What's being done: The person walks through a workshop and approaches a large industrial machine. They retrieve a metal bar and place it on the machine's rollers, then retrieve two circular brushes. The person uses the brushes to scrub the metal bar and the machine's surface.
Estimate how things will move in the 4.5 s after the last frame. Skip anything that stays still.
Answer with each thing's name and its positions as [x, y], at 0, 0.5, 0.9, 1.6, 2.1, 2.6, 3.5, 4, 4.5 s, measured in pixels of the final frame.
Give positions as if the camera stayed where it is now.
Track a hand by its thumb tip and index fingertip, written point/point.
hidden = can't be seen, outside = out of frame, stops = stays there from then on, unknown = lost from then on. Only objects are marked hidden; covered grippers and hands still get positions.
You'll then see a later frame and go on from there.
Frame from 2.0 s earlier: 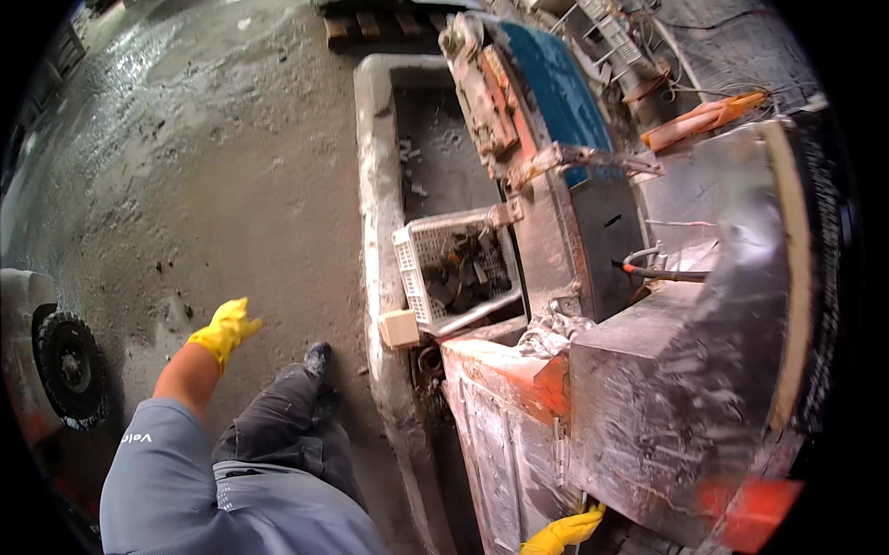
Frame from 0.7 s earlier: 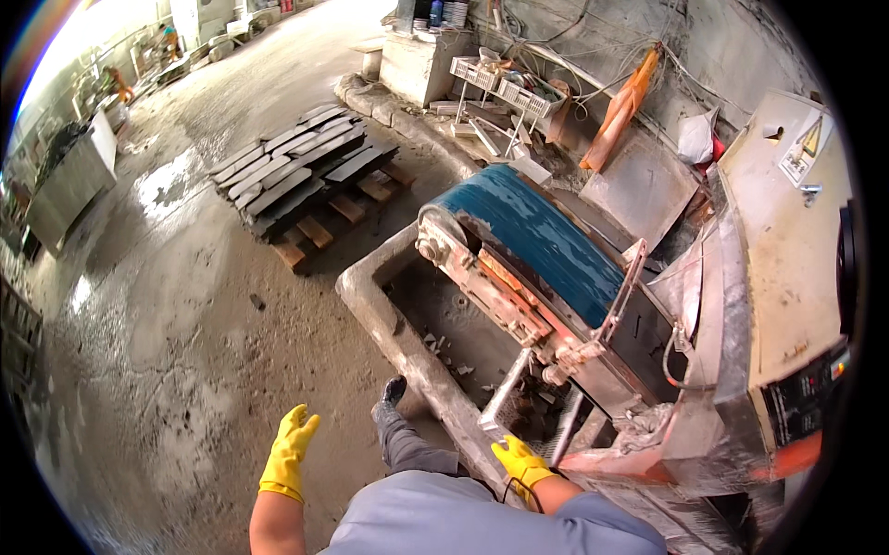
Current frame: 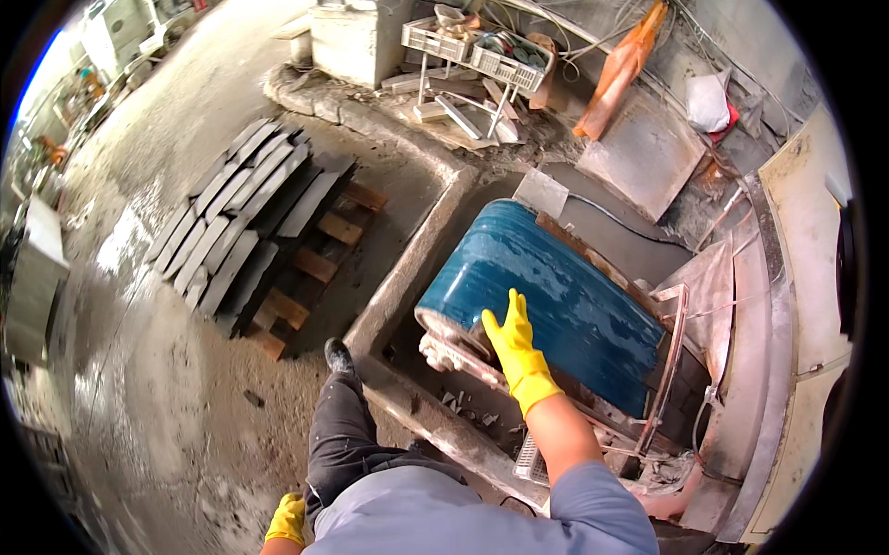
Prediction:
left hand: [309, 499]/[305, 496] [216, 399]/[209, 396] [273, 230]/[268, 226] [395, 136]/[393, 142] [505, 98]/[501, 98] [555, 145]/[552, 147] [649, 155]/[640, 154] [691, 123]/[689, 113] [711, 113]/[719, 110]
right hand: [487, 314]/[516, 290] [469, 317]/[509, 298] [461, 320]/[499, 307] [532, 235]/[528, 243] [543, 208]/[538, 221] [619, 242]/[619, 251] [732, 140]/[734, 140] [716, 119]/[720, 110] [724, 120]/[726, 114]

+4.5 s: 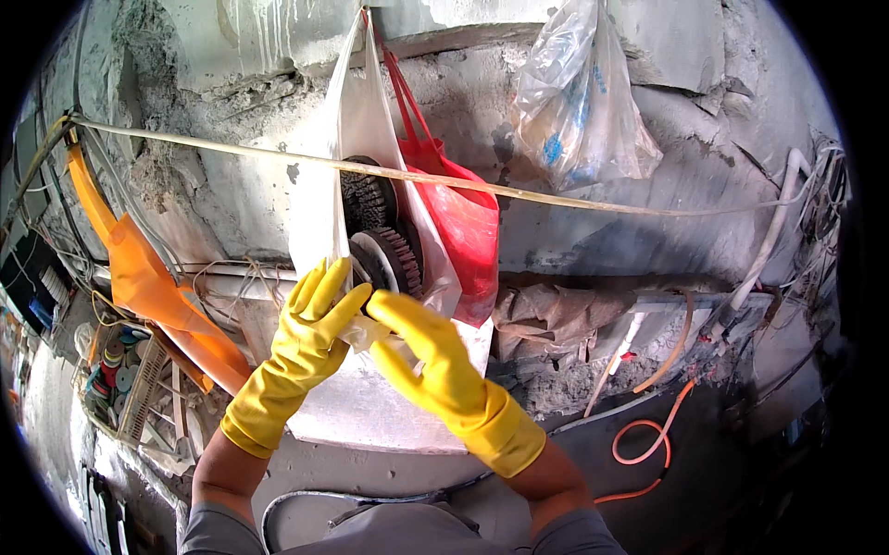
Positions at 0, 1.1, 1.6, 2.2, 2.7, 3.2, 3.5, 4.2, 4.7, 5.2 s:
white hanging bag: [358, 222] [351, 221] [354, 228] [351, 233] [355, 255] [355, 255] [355, 255] [355, 255] [355, 255] [357, 236]
round black brush with white back: [388, 261] [396, 263] [394, 260] [425, 231] [410, 368] [372, 415] [364, 428] [387, 441] [343, 438] [348, 402]
left hand: [341, 326]/[365, 287] [342, 333]/[362, 286] [356, 326]/[381, 282] [366, 318]/[388, 283] [339, 384]/[400, 350] [338, 444]/[364, 392] [336, 455]/[356, 410] [384, 461]/[379, 425] [357, 469]/[335, 431] [323, 390]/[333, 383]
right hand: [378, 344]/[381, 301] [396, 281]/[413, 241] [386, 271]/[404, 246] [437, 222]/[458, 189] [457, 392]/[444, 383] [437, 410]/[435, 388] [435, 403]/[420, 370] [409, 441]/[401, 390] [454, 325]/[457, 281] [375, 390]/[368, 369]

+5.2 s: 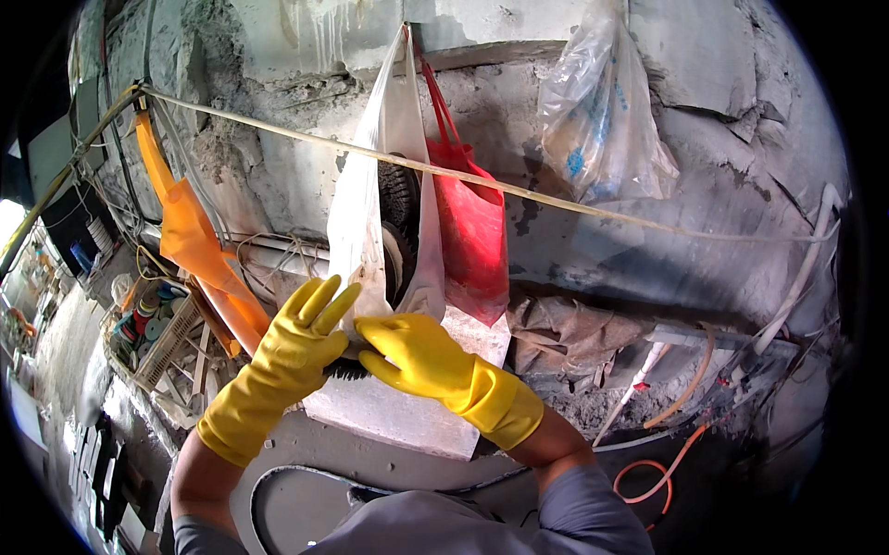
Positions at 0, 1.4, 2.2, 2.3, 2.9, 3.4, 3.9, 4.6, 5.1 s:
round black brush with white back: [344, 364] [343, 361] [349, 365] [355, 373] [364, 456] [303, 459] [313, 454] [310, 449] [317, 428]
round dark short-bristled brush: [397, 191] [398, 185] [407, 181] [421, 201] [397, 401] [316, 402] [316, 405] [309, 403] [326, 384]
round long-bristled brush with white back: hidden hidden hidden hidden hidden hidden [414, 261] [413, 211] [442, 265]
left hand: [324, 348]/[334, 342] [316, 356]/[319, 352] [325, 376]/[336, 350] [326, 388]/[337, 356] [337, 453]/[343, 411] [290, 475]/[273, 402] [308, 486]/[299, 424] [305, 476]/[292, 416] [303, 441]/[307, 401]
right hand: [368, 354]/[365, 334] [392, 201]/[413, 159] [414, 198]/[430, 172] [432, 218]/[443, 186] [430, 422]/[423, 370] [426, 339]/[404, 306] [392, 229]/[416, 221] [436, 225]/[435, 167] [482, 272]/[471, 234]

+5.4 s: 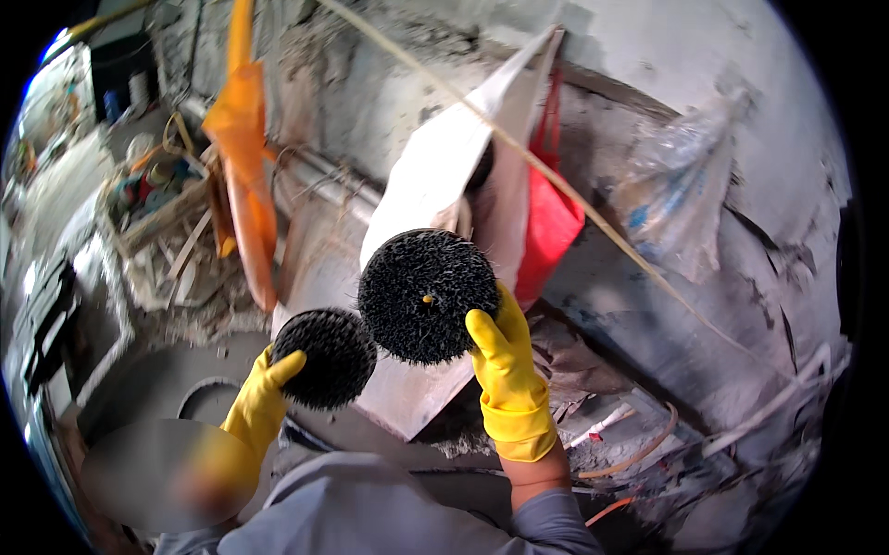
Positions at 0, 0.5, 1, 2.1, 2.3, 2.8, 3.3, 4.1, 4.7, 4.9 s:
round black brush with white back: [324, 358] [316, 382] [324, 383] [331, 404] hidden hidden hidden hidden [306, 339] [301, 335]
round long-bristled brush with white back: [428, 297] [343, 327] [345, 332] [288, 382] [306, 389] [331, 388] [323, 383] [299, 372] [283, 364] [279, 362]
left hand: [301, 355]/[319, 334] [300, 368]/[321, 362] [309, 370]/[327, 365] [290, 391]/[300, 371] [267, 384]/[289, 373] [270, 373]/[309, 363] [296, 381]/[305, 361] unknown
right hand: [472, 309]/[463, 266] [363, 343]/[364, 310] [361, 354]/[364, 315] [328, 407]/[337, 353] [330, 394]/[335, 350] [347, 391]/[357, 351] [342, 384]/[358, 347] [467, 231]/[473, 196] [455, 295]/[462, 250] [456, 293]/[453, 257]

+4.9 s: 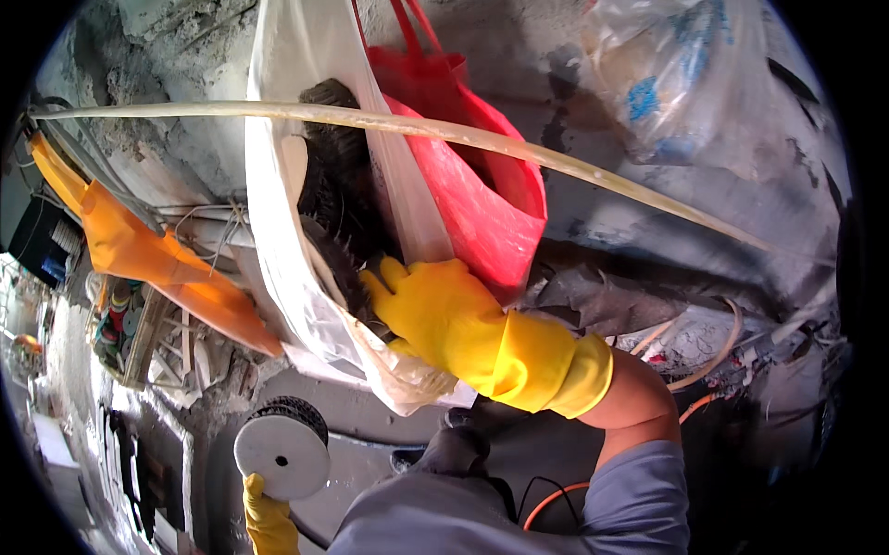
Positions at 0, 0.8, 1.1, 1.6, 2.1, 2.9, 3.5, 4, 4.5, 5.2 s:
round black brush with white back: [288, 419] [279, 425] [280, 440] [284, 425] hidden hidden [275, 489] [254, 499] [219, 506] [175, 521]
round dark short-bristled brush: [292, 405] [282, 410] [283, 426] [287, 409] hidden hidden hidden hidden hidden [173, 522]
round long-bristled brush with white back: [281, 458] [275, 471] [274, 482] [280, 467] [293, 450] [291, 475] [295, 475] [267, 481] [221, 483] [172, 505]
worn thin round brush with grey back: hidden [369, 266] [358, 274] [386, 269] [294, 439] [294, 458] [299, 455] [265, 460] [208, 451] [153, 476]
left hand: [253, 477]/[258, 440] [252, 499]/[252, 464] [256, 510]/[252, 477] [258, 497]/[257, 462] [270, 479]/[274, 444] [273, 496]/[279, 467] [277, 494]/[285, 473] [254, 501]/[264, 486] [212, 501]/[226, 493] [169, 518]/[183, 515]
right hand: [409, 325]/[383, 278] [372, 306]/[378, 236] [368, 325]/[371, 255] [395, 304]/[406, 248] [340, 452]/[300, 463] [329, 463]/[290, 465] [328, 462]/[283, 449] [283, 461]/[249, 448] [221, 455]/[198, 442] [158, 475]/[148, 472]

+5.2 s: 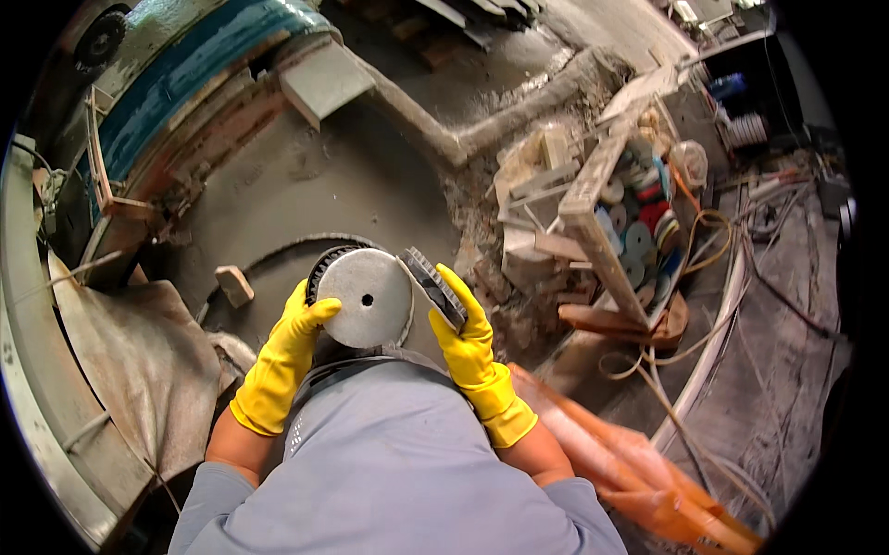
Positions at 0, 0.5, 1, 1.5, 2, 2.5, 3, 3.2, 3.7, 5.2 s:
round black brush with white back: [328, 269] [372, 85] [355, 1] outside outside outside outside [153, 1] [85, 46] hidden
round dark short-bristled brush: [325, 257] [359, 65] [304, 4] outside outside outside outside [146, 6] [79, 53] hidden
round long-bristled brush with white back: [364, 298] [399, 107] [390, 11] outside outside outside outside outside [97, 33] hidden
worn thin round brush with grey back: [435, 290] [478, 120] outside outside outside outside outside outside outside hidden
left hand: [337, 304]/[338, 276] [385, 122]/[354, 89] [377, 0]/[352, 13] outside/[294, 0] outside outside outside outside/[155, 6] [100, 27]/[87, 48] unknown
right hand: [433, 317]/[446, 275] [488, 128]/[490, 117] outside outside outside outside outside outside outside/[131, 3] unknown

